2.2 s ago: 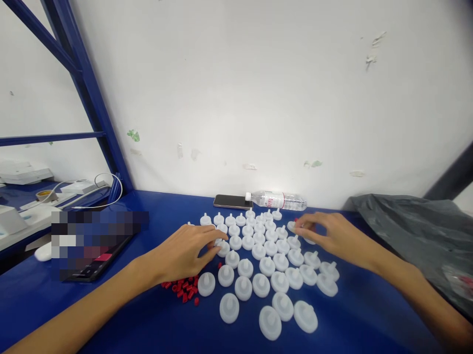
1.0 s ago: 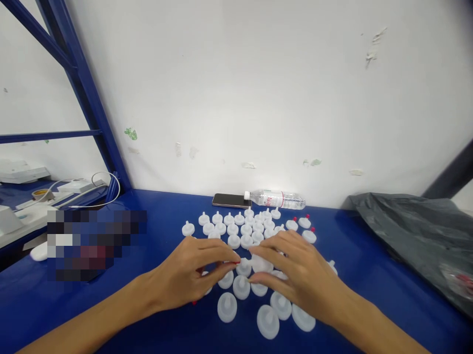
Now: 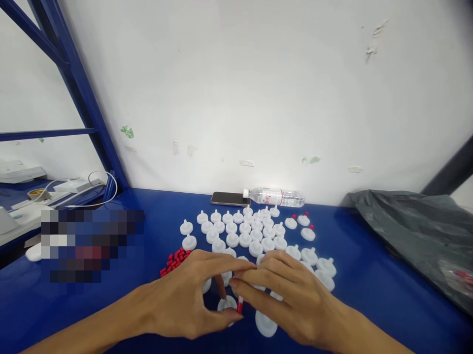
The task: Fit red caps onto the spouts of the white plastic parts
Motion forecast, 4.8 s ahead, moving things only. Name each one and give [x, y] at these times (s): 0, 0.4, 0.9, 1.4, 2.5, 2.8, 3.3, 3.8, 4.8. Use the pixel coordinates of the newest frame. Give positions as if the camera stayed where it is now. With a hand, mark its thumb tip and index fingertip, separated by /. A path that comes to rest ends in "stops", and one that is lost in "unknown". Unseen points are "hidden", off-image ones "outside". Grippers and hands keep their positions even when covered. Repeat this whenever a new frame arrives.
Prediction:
white plastic spouted part: [248, 289] [242, 294] [245, 286] [299, 223] hidden hidden [291, 235] stops
small red cap: [239, 308] [237, 315] [241, 305] [297, 216] hidden hidden [294, 228] stops
white plastic spouted part: [280, 243] [280, 243] [280, 243] [280, 243] [280, 242] [279, 223] [255, 268] [251, 278] [246, 265]
small red cap: hidden hidden hidden hidden hidden hidden [233, 262] [237, 271] [233, 262]
left hand: [237, 317]/[257, 274] [231, 321]/[234, 305] [238, 315]/[248, 281] [214, 242]/[215, 246] [204, 254]/[201, 256] [211, 247]/[210, 250] [232, 258]/[232, 261] [239, 272]/[240, 272] [228, 261]/[232, 263]
right hand: [257, 290]/[235, 286] [253, 298]/[232, 292] [255, 285]/[234, 282] [296, 216]/[298, 218] [281, 236]/[280, 238] [284, 225]/[284, 227] [246, 283]/[249, 263] [243, 288]/[248, 270] [250, 276]/[244, 256]

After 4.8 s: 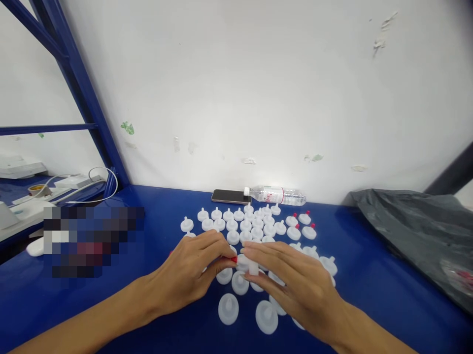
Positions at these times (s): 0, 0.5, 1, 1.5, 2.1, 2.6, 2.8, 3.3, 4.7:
white plastic spouted part: [248, 264] [244, 272] [241, 276] [242, 267] [240, 265] [314, 205] [329, 216] [325, 233] [325, 233]
small red cap: [234, 260] [231, 269] [227, 272] [227, 263] [266, 231] [301, 200] [325, 207] [326, 224] [326, 224]
white plastic spouted part: [280, 227] [280, 227] [280, 227] [280, 227] [280, 227] [280, 227] [280, 227] [280, 227] [258, 270]
left hand: [229, 258]/[234, 261] [222, 262]/[227, 277] [216, 262]/[228, 275] [219, 257]/[227, 270] [218, 266]/[223, 285] [214, 236]/[212, 246] [206, 241]/[205, 251] [193, 262]/[200, 266] [237, 266]/[244, 266]
right hand: [252, 274]/[246, 254] [252, 276]/[242, 267] [247, 282]/[238, 266] [249, 274]/[238, 261] [262, 282]/[237, 266] [306, 205]/[308, 204] [323, 209]/[327, 212] [313, 211]/[314, 214] [247, 292]/[253, 267]

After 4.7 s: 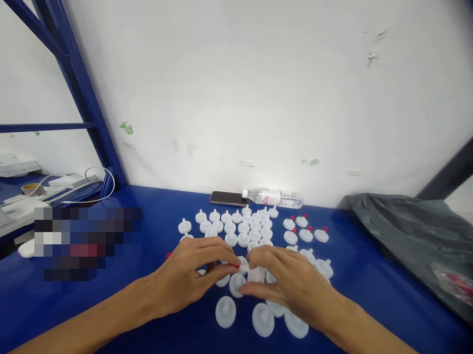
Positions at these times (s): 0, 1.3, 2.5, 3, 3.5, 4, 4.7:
white plastic spouted part: [256, 272] [239, 267] [316, 225] stops
small red cap: [239, 267] [229, 268] hidden hidden hidden hidden [318, 219]
white plastic spouted part: [273, 212] [273, 212] [273, 212] [273, 212] [273, 213] [267, 220] [246, 257]
left hand: [235, 268]/[242, 268] [218, 263]/[230, 275] [214, 241]/[205, 255] [200, 253]/[203, 262] [188, 261]/[192, 268] [216, 235]/[222, 236] [227, 256]/[235, 255]
right hand: [245, 294]/[251, 270] [252, 279]/[241, 279] [312, 208]/[312, 209] [277, 217]/[270, 212] [279, 215]/[271, 215] [269, 227]/[263, 223] [248, 266]/[240, 251]

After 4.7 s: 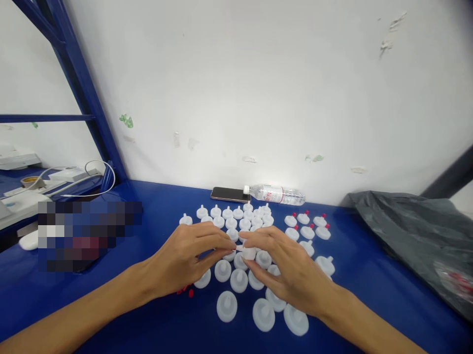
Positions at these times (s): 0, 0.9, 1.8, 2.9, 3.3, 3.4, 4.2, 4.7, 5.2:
white plastic spouted part: [249, 253] [242, 258] [302, 214] [295, 221] stops
small red cap: [234, 252] [230, 251] [303, 205] [298, 212] [300, 218] stops
white plastic spouted part: [307, 248] [307, 248] [307, 248] [307, 248] [307, 248] [307, 248] [307, 248] [308, 248] [308, 238]
left hand: [229, 251]/[238, 251] [214, 248]/[230, 255] [217, 229]/[221, 232] [216, 226]/[222, 222] [204, 217]/[224, 206] [199, 217]/[224, 205] [192, 207]/[207, 178] [185, 221]/[193, 236] [187, 234]/[193, 244]
right hand: [250, 261]/[243, 246] [253, 261]/[245, 273] [300, 207]/[301, 208] [297, 214]/[296, 217] [298, 205]/[302, 219] [299, 204]/[305, 224] [313, 199]/[312, 225] [310, 243]/[308, 239] unknown

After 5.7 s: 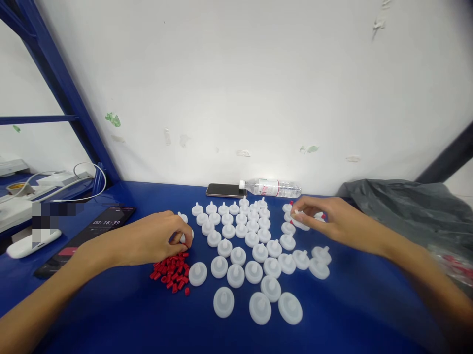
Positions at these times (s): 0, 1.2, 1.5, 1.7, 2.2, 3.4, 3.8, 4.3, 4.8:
white plastic spouted part: [301, 219] [248, 257] [244, 257] [244, 257] [241, 261] [236, 268] [308, 200] [313, 234] [309, 234]
small red cap: hidden [231, 259] [230, 257] [230, 253] [231, 260] hidden [300, 197] [317, 229] [313, 227]
left hand: [184, 243]/[183, 255] [233, 268]/[234, 262] [234, 263]/[230, 256] [231, 259]/[228, 256] [221, 260]/[224, 277] [218, 258]/[220, 277] [212, 231]/[214, 234] [213, 231]/[209, 235] [186, 246]/[189, 250]
right hand: [293, 215]/[292, 218] [240, 269]/[241, 254] [242, 270]/[237, 255] [243, 266]/[239, 252] [247, 260]/[240, 262] [236, 275]/[230, 262] [296, 203]/[298, 203] [311, 235]/[313, 235] [329, 258]/[328, 252]

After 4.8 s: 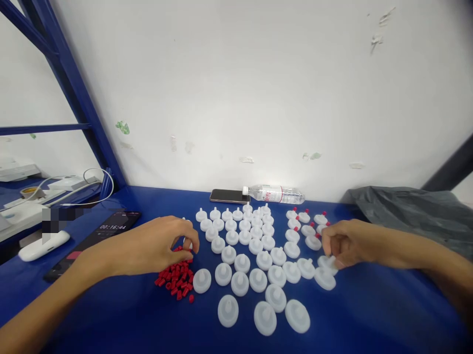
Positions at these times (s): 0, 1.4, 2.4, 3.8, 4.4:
white plastic spouted part: [327, 264] [261, 262] [251, 263] [325, 234] [339, 259]
small red cap: hidden [241, 263] [238, 264] [323, 225] [344, 250]
left hand: [191, 252]/[194, 256] [236, 260]/[243, 261] [232, 264]/[239, 273] [208, 241]/[202, 253] [186, 262]/[188, 271]
right hand: [336, 268]/[334, 261] [253, 278]/[260, 267] [252, 276]/[254, 282] [316, 229]/[321, 227] [339, 257]/[343, 258]

